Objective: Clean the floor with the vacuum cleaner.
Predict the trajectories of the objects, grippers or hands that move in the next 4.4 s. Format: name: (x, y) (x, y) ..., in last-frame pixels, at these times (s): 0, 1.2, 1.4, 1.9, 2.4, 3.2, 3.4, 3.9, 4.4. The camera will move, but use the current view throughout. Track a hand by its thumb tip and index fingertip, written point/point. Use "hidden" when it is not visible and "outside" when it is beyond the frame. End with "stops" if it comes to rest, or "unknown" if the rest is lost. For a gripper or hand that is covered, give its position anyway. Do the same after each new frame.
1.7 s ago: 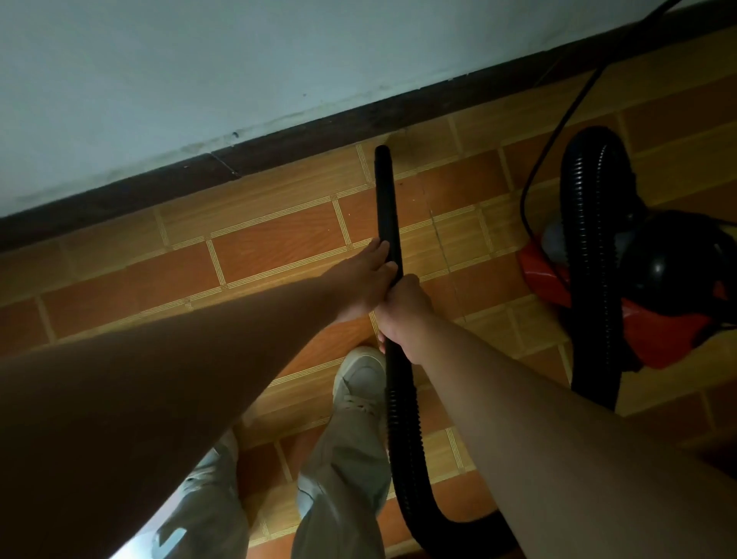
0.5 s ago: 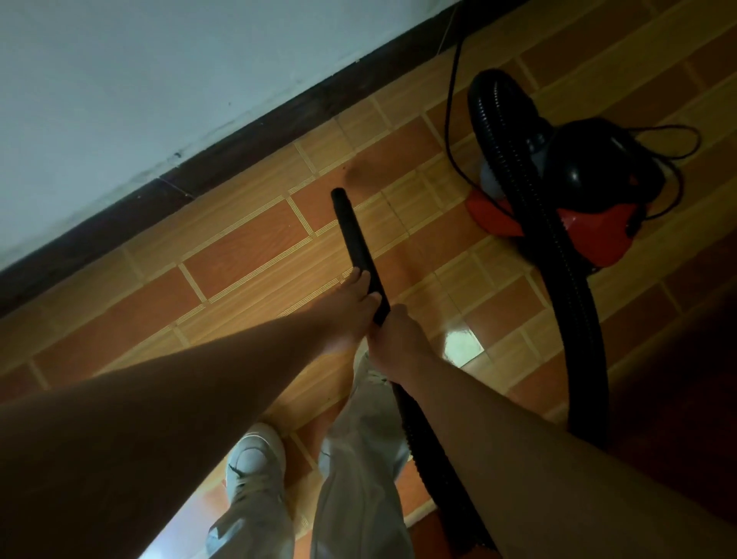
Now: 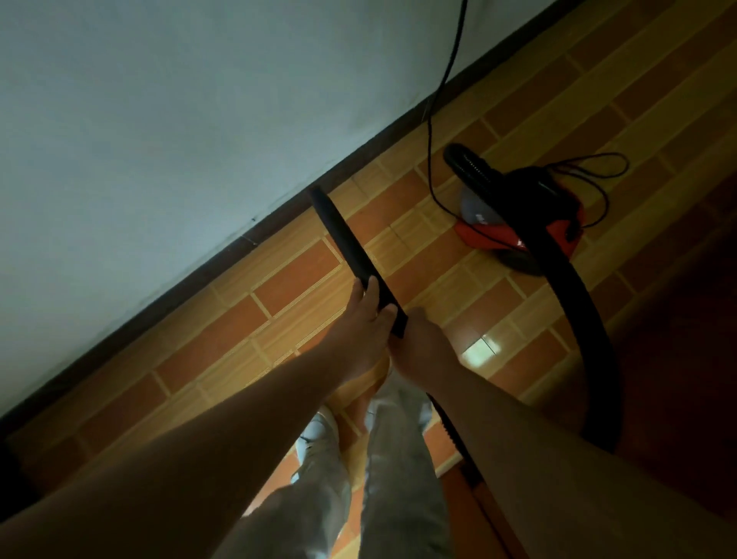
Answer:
black vacuum wand with hose: (358, 259) hidden hidden hidden hidden hidden hidden outside outside

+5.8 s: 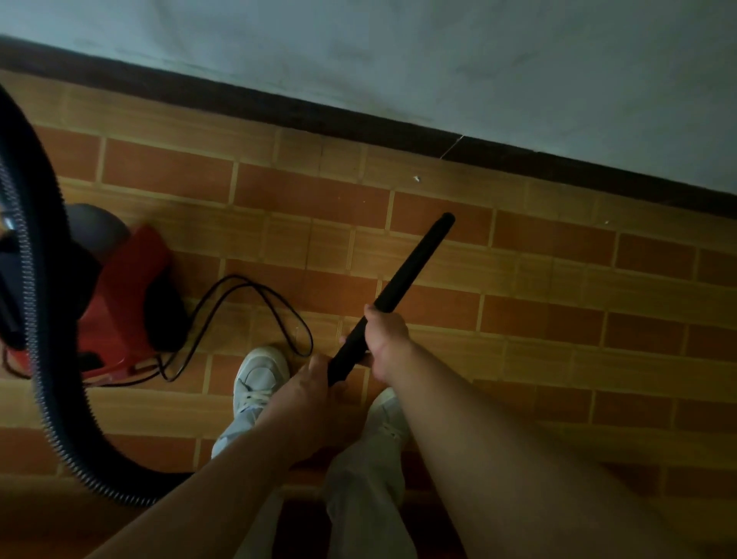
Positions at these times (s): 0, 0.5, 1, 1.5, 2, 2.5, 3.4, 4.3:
black vacuum wand with hose: (398, 286) (361, 265) (372, 243) (364, 233) (298, 212) (242, 198) (145, 173) (135, 174)
left hand: (340, 378)/(338, 370) (326, 352)/(324, 329) (351, 328)/(339, 282) (350, 326)/(335, 276) (300, 301)/(281, 254) (256, 282)/(231, 239) (186, 261)/(149, 216) (192, 254)/(149, 211)
right hand: (365, 307)/(364, 319) (336, 286)/(339, 297) (349, 271)/(371, 261) (352, 254)/(381, 232) (288, 244)/(318, 215) (241, 236)/(268, 200) (158, 217)/(174, 173) (154, 220)/(168, 177)

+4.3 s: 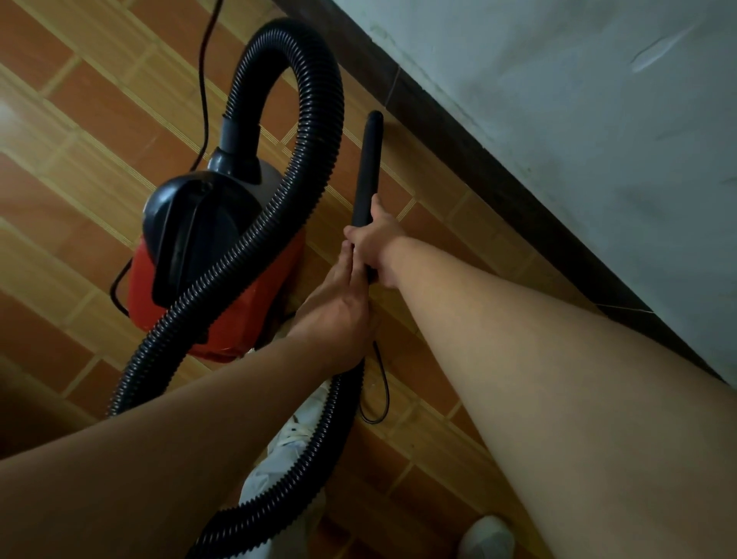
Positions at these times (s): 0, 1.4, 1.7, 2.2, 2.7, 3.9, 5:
black vacuum wand with hose: (366, 190) (593, 400) (632, 433) (645, 441) (634, 420) (731, 500) (704, 501)
left hand: (377, 303)/(364, 237) (551, 488)/(574, 435) (592, 516)/(617, 467) (600, 513)/(627, 467) (594, 508)/(622, 459) outside/(724, 532) outside/(688, 535)
right hand: (347, 236)/(375, 198) (545, 407)/(572, 390) (585, 436)/(607, 421) (600, 439)/(625, 430) (587, 430)/(607, 412) (681, 495)/(697, 482) (658, 497)/(675, 486)

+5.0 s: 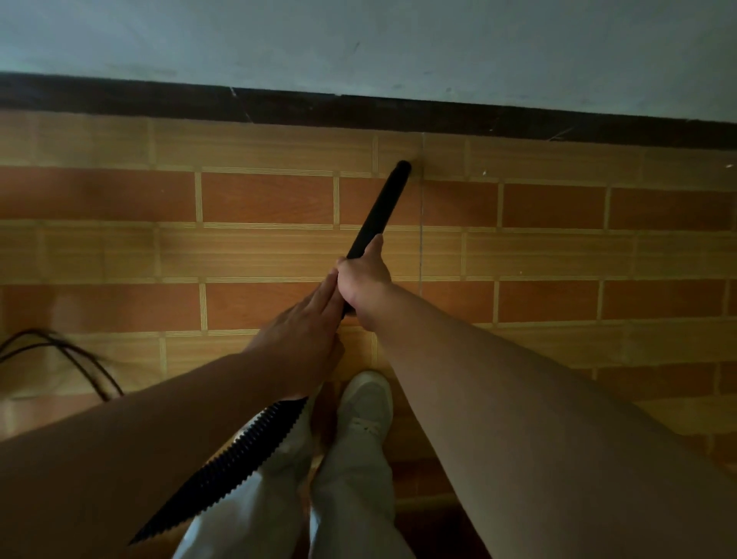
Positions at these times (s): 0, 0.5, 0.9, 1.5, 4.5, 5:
black vacuum wand with hose: (372, 228) (428, 256) (460, 246) (467, 219) (705, 282) (702, 224)
left hand: (343, 330)/(350, 274) (400, 335)/(414, 292) (430, 320)/(441, 271) (440, 294)/(445, 244) (679, 342)/(693, 292) (661, 292)/(675, 236)
right hand: (343, 258)/(382, 233) (391, 279)/(433, 260) (418, 268)/(459, 250) (426, 246)/(465, 225) (649, 293)/(679, 280) (650, 241)/(684, 229)

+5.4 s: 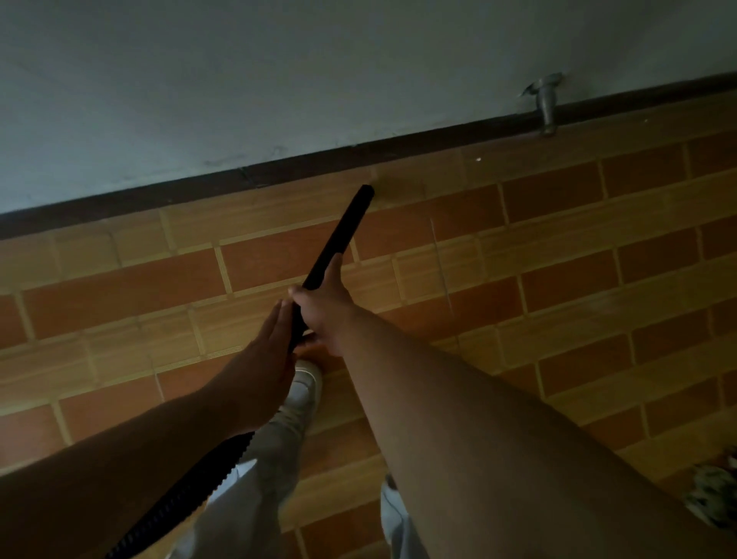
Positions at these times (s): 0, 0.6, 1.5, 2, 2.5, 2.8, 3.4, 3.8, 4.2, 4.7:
black vacuum wand with hose: (330, 254) (339, 251) (353, 263) (355, 270) (296, 288) (268, 295) (352, 261) (433, 243) (489, 240) (517, 223)
left hand: (293, 358)/(288, 291) (321, 345)/(305, 290) (356, 356)/(330, 308) (374, 366)/(347, 320) (336, 381)/(295, 344) (314, 382)/(271, 348) (380, 355)/(346, 315) (443, 336)/(419, 292) (492, 333)/(475, 286) (513, 311)/(501, 266)
right hand: (286, 291)/(336, 251) (323, 280)/(351, 244) (342, 294)/(361, 254) (348, 307)/(359, 261) (301, 326)/(303, 276) (275, 332)/(274, 282) (346, 301)/(354, 254) (422, 277)/(433, 239) (477, 273)/(488, 239) (502, 254)/(515, 222)

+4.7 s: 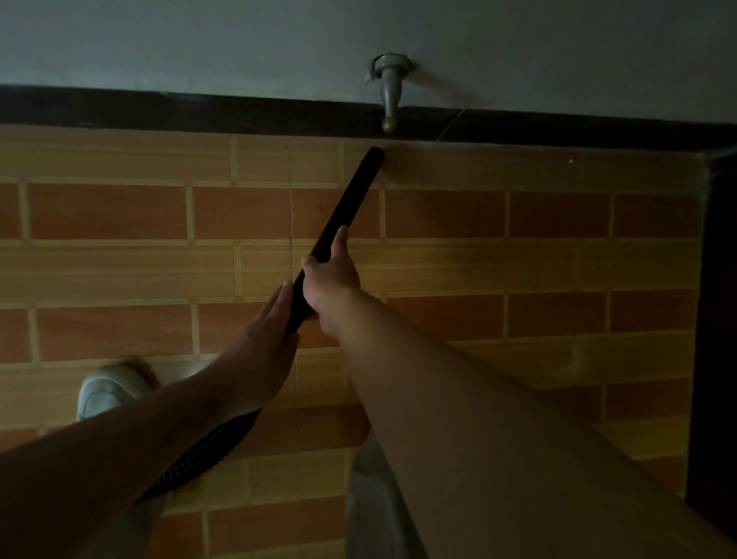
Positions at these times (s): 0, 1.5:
black vacuum wand with hose: (334, 228) (456, 229)
left hand: (296, 332)/(296, 274) (423, 313)/(418, 255)
right hand: (310, 262)/(348, 229) (424, 252)/(459, 225)

